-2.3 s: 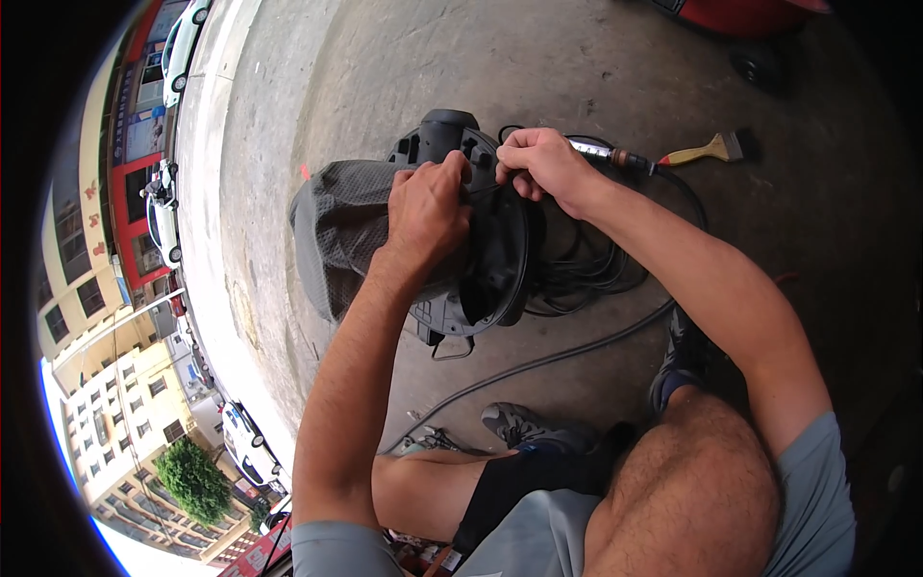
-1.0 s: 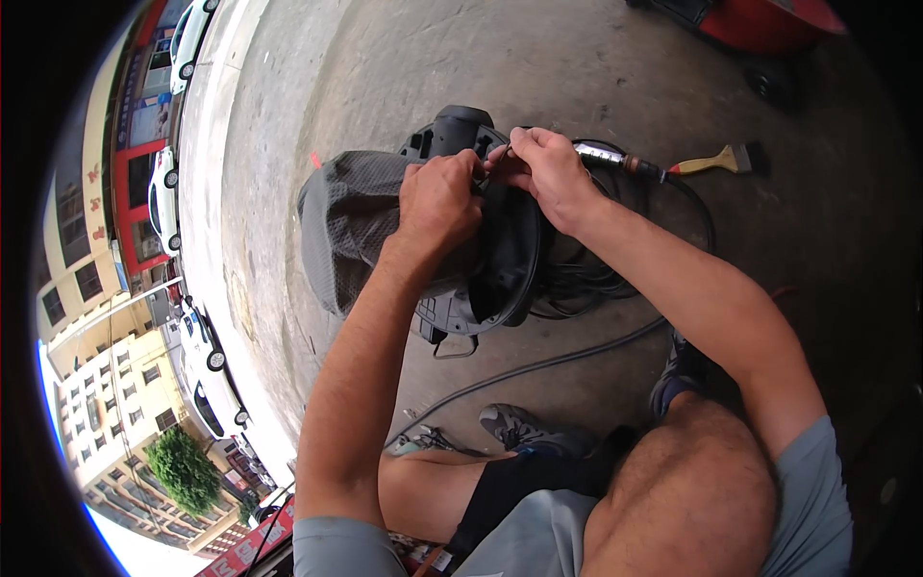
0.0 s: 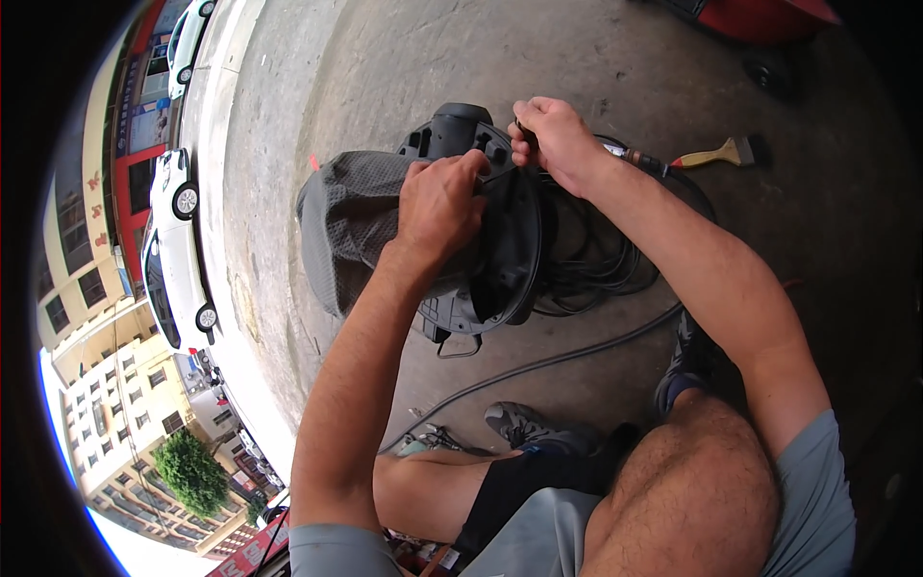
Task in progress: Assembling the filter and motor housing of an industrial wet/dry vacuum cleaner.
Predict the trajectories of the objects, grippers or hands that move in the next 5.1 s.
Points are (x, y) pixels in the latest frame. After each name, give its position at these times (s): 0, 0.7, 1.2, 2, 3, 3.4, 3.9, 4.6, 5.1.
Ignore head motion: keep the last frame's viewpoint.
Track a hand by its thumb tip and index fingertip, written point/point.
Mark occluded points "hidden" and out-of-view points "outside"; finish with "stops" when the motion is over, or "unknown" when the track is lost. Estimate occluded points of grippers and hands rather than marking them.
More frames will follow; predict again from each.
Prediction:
grey cloth filter bag: (368, 231) (370, 228) (367, 229) (369, 230) (374, 232) (374, 231) (382, 232) (381, 206) (379, 206)
black drawstring with grey toggle: (498, 175) (504, 172) (506, 170) (487, 162) (485, 187) (479, 193) hidden hidden hidden
left hand: (479, 201)/(480, 174) (480, 200)/(480, 178) (476, 195)/(477, 178) (479, 198)/(479, 166) (404, 326)/(392, 303) (386, 324)/(379, 314) (417, 309)/(416, 291) (429, 276)/(422, 260) (402, 238)/(407, 224)
right hand: (514, 103)/(519, 123) (518, 98)/(526, 115) (516, 97)/(521, 115) (487, 120)/(496, 138) (513, 170)/(505, 149) (497, 200)/(478, 179) (493, 209)/(474, 182) (504, 191)/(488, 161) (546, 156)/(521, 122)

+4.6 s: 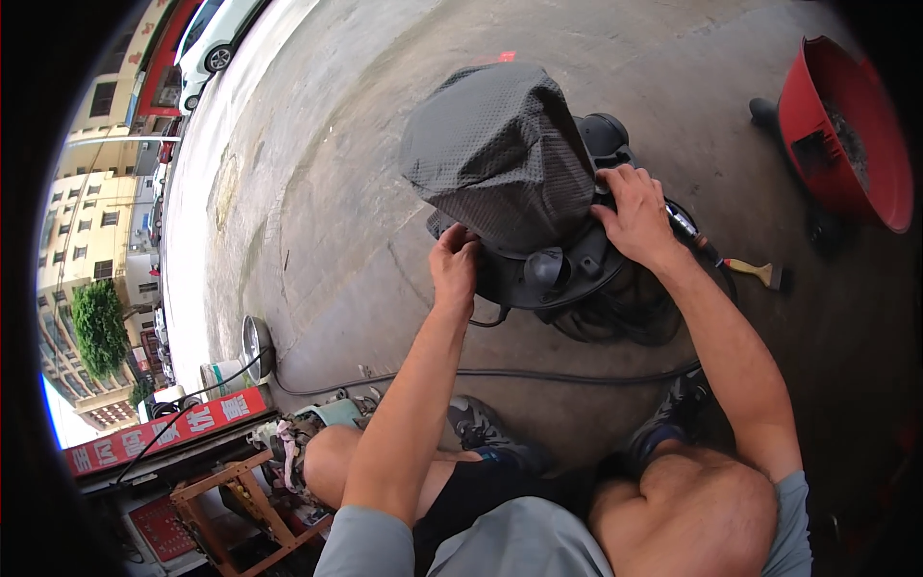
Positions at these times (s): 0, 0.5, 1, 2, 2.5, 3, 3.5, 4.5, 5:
grey cloth filter bag: (500, 156) (515, 151) (508, 159) (556, 155) (555, 157) (542, 153) (511, 163) (493, 180) (518, 183)
black drawstring with grey toggle: hidden hidden hidden hidden hidden hidden hidden (614, 202) (594, 198)
left hand: (480, 245)/(478, 227) (470, 197)/(478, 187) (482, 158)/(495, 147) (479, 142)/(497, 128) (477, 142)/(495, 129) (468, 186)/(475, 171) (492, 242)/(477, 213) (506, 272)/(466, 240) (518, 295)/(519, 274)
right hand: (601, 209)/(603, 178) (641, 202)/(636, 164) unknown

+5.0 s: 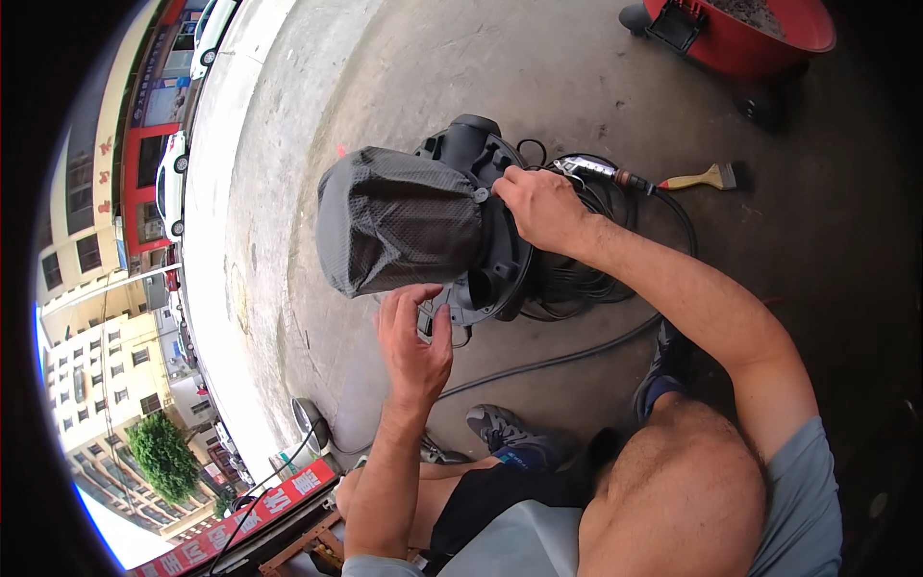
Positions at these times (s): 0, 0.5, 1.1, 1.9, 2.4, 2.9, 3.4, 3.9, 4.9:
grey cloth filter bag: (399, 219) (375, 222) stops
black drawstring with grey toggle: (487, 193) (487, 189) (480, 185) (491, 183) (495, 185) (497, 188) (500, 188) stops
left hand: (441, 308)/(432, 291) (469, 213)/(476, 186) (472, 198)/(474, 180) (484, 202)/(483, 182) (486, 202)/(483, 186) (493, 201)/(488, 183) (484, 204)/(481, 188) stops
right hand: (516, 203)/(507, 196) (512, 194)/(505, 183) (499, 193)/(497, 178) (506, 183)/(504, 181) (514, 179)/(518, 177) (511, 181)/(515, 179) (523, 180)/(526, 178) (529, 183)/(529, 180) (538, 180)/(539, 179)

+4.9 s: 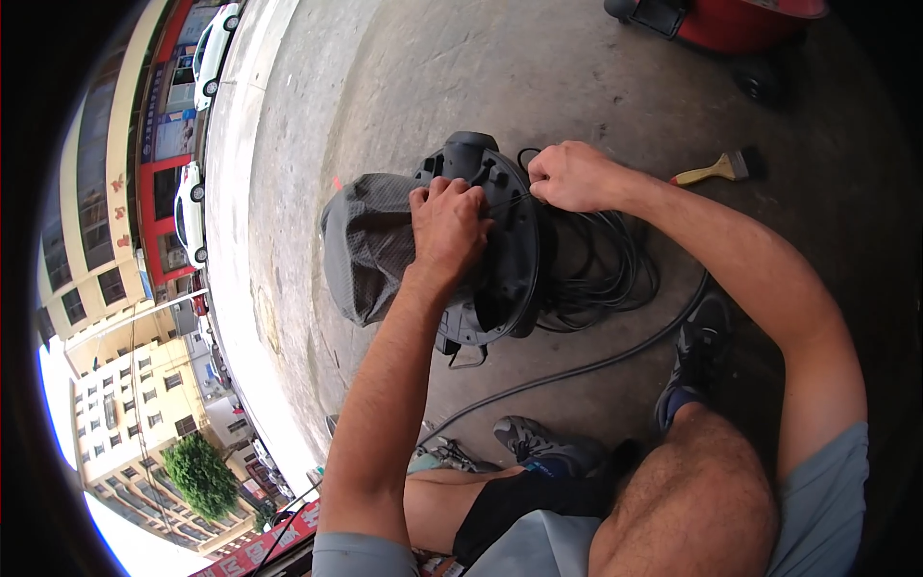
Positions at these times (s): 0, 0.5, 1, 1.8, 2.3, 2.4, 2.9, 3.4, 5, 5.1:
left hand: (484, 225)/(480, 207) (484, 227)/(481, 208) (479, 226)/(475, 204) (477, 250)/(476, 204) (480, 234)/(476, 204) (483, 231)/(477, 201) (479, 226)/(475, 205) (484, 222)/(479, 205) (502, 219)/(498, 202) (501, 219)/(497, 203)
right hand: (540, 191)/(542, 189) (544, 191)/(550, 191) (536, 192)/(536, 190) (533, 186)/(534, 185) (540, 188)/(542, 187) (541, 188)/(543, 187) (548, 187)/(551, 186) (547, 189)/(548, 187) (561, 192)/(565, 193) (563, 192)/(566, 192)

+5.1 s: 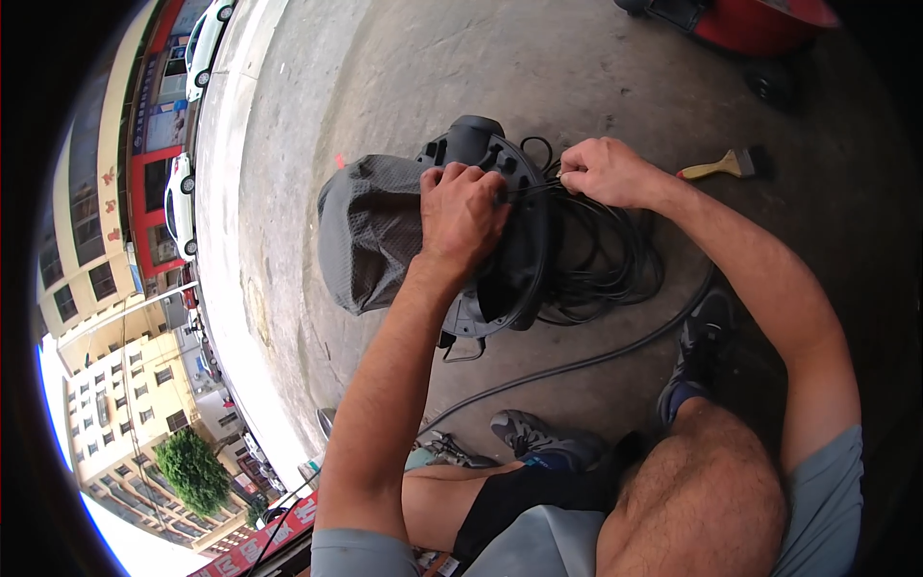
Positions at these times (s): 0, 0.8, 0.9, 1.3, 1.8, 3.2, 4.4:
black drawstring with grey toggle: (529, 189) (523, 192) (524, 193) (516, 195) (501, 197) (506, 204) (513, 198)
right hand: (570, 180)/(572, 181) (567, 184)/(565, 184) (567, 184)/(564, 184) (554, 185)/(553, 184) (520, 194)/(524, 189) (551, 205)/(552, 201) (557, 198)/(549, 185)

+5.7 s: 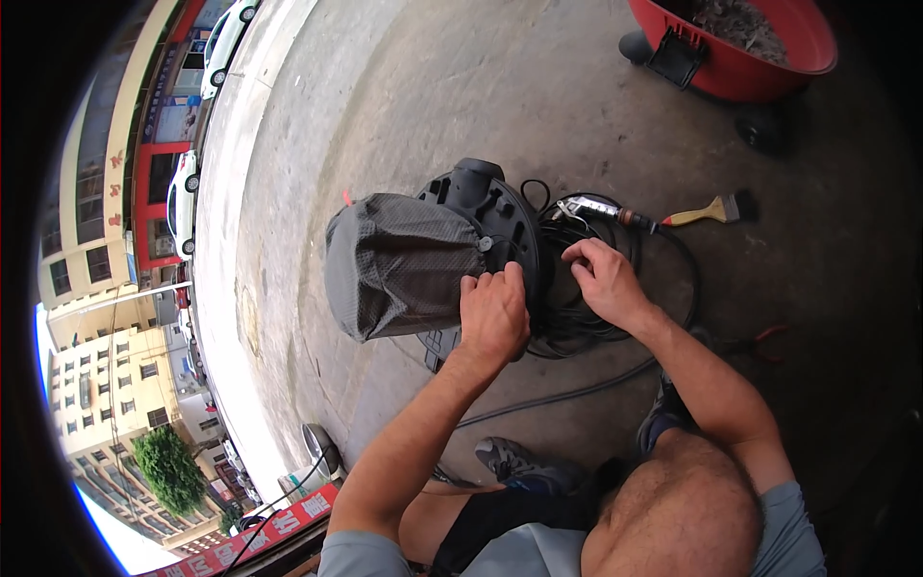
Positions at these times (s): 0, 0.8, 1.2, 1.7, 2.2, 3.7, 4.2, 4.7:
metal air blow gun with hose: (593, 208) (583, 206) (604, 211) (589, 215) (578, 172) (554, 285) (560, 262) (555, 280)
left hand: (517, 304)/(517, 281) (533, 303)/(530, 256) (531, 309)/(522, 260) (544, 291)/(523, 241) (544, 299)/(529, 251) (541, 409)/(538, 377) (462, 418)/(456, 386) (521, 447)/(523, 429)
right hand: (578, 265)/(572, 257) (607, 215)/(601, 198) (630, 208)/(625, 194) (616, 227)/(608, 208) (580, 201)/(571, 196) (571, 312)/(539, 297) (571, 278)/(565, 258) (565, 293)/(560, 279)

